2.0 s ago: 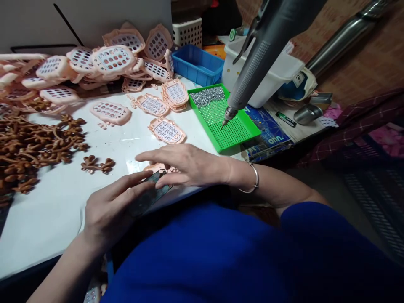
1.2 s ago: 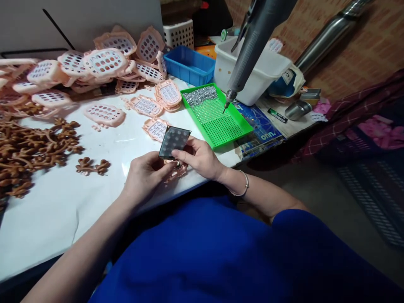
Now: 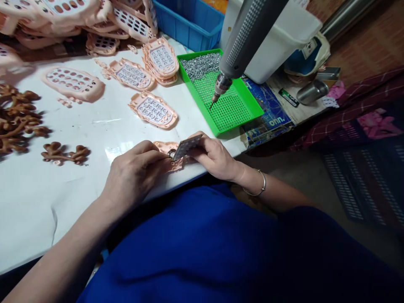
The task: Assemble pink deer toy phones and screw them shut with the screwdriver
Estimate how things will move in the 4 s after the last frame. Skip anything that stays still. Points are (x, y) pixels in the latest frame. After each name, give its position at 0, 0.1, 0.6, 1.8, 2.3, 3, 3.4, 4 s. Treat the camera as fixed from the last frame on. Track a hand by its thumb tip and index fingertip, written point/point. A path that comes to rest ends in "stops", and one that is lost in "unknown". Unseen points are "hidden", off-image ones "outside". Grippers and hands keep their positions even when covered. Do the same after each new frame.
green circuit board: (187, 147) (187, 145) (188, 145) (162, 140) (160, 141) (158, 141) (158, 141) (157, 145)
pink toy phone back shell: (165, 156) (165, 155) (164, 156) (155, 157) (157, 158) stops
left hand: (167, 158)/(168, 164) (168, 158)/(167, 164) (167, 164)/(172, 166) (162, 171)/(170, 168) (157, 171)/(170, 164) stops
right hand: (187, 150)/(183, 148) (187, 150)/(185, 145) (189, 150)/(186, 146) (171, 144)/(159, 130) (168, 142)/(154, 132) (167, 141)/(150, 133) (166, 142)/(147, 132) (162, 142)/(154, 138)

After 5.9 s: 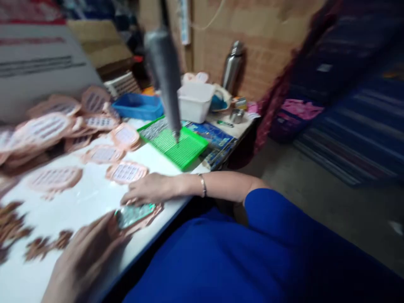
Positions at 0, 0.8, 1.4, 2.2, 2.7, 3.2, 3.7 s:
green circuit board: (135, 215) (133, 213) (131, 215) (135, 216) (130, 215) (147, 200) (158, 193)
pink toy phone back shell: (139, 221) (127, 218) (126, 220) (128, 220) (134, 218) (152, 201) (161, 195)
grey electric screwdriver: (164, 72) (164, 72) (164, 72) (164, 72) (164, 72) (143, 79) (178, 77)
right hand: (131, 205)/(132, 207) (134, 225)/(127, 208) (134, 225)/(128, 210) (140, 220)/(134, 210) (134, 212)/(126, 199) (148, 93)/(139, 77) (163, 97)/(165, 97)

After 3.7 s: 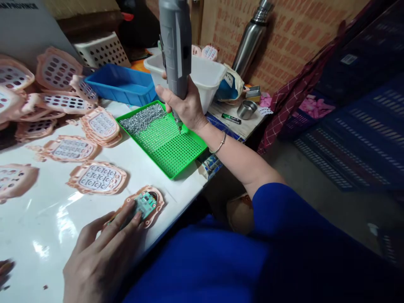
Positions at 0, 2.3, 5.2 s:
pink toy phone back shell: (144, 210) (139, 211) (115, 240)
grey electric screwdriver: (176, 46) (131, 92) (55, 171)
left hand: (128, 236)/(140, 212) (131, 228)/(140, 215) (130, 224)/(122, 208)
right hand: (148, 75)/(155, 76) (76, 127)/(73, 106) (35, 261)/(60, 240)

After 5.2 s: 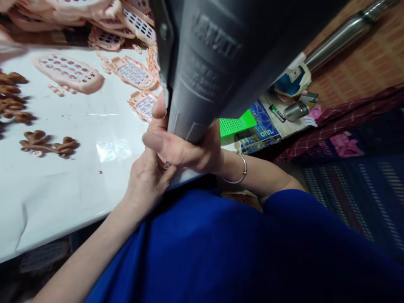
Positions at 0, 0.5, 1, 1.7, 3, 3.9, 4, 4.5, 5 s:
green circuit board: hidden (181, 153) (121, 167) (125, 169) (125, 169) (134, 160) (134, 160) (137, 160) (138, 160)
pink toy phone back shell: (165, 163) (183, 155) (121, 170) (124, 174) (124, 174) (138, 165) (137, 165) (139, 163) (140, 162)
grey electric screwdriver: (211, 59) outside (260, 6) stops
brown plastic antler piece: (49, 145) (49, 145) (49, 145) (42, 127) (104, 144) (147, 146) (147, 144) (151, 148) (152, 150)
left hand: (174, 159)/(168, 144) (172, 163)/(148, 119) (112, 182)/(80, 145) (43, 128)/(45, 132) (105, 175)/(136, 165) (128, 164)/(133, 145) (129, 164)/(134, 145) (142, 169)/(144, 149) (142, 169)/(145, 149)

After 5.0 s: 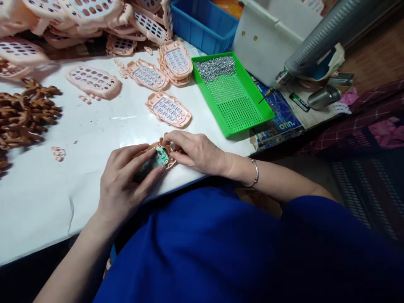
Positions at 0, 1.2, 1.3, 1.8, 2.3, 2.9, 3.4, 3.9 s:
green circuit board: (157, 158) (159, 158) (160, 158) (160, 158) (146, 159) hidden hidden hidden
pink toy phone back shell: (159, 161) (160, 158) (161, 158) (161, 159) (147, 161) (162, 96) (160, 104) (162, 107)
brown plastic antler piece: (169, 149) (175, 152) (176, 152) (176, 154) (167, 143) (135, 80) (139, 95) (142, 99)
left hand: (161, 167)/(163, 148) (160, 168)/(162, 150) (160, 168)/(162, 150) (161, 168)/(163, 152) (156, 161)/(131, 130) (89, 88)/(101, 98) (100, 99)/(111, 103) (104, 96)/(117, 107)
right hand: (169, 150)/(161, 145) (166, 142)/(169, 143) (166, 142)/(169, 143) (167, 141)/(169, 143) (173, 120)/(171, 112) (158, 114)/(159, 80) (162, 115)/(160, 95) (162, 118)/(160, 100)

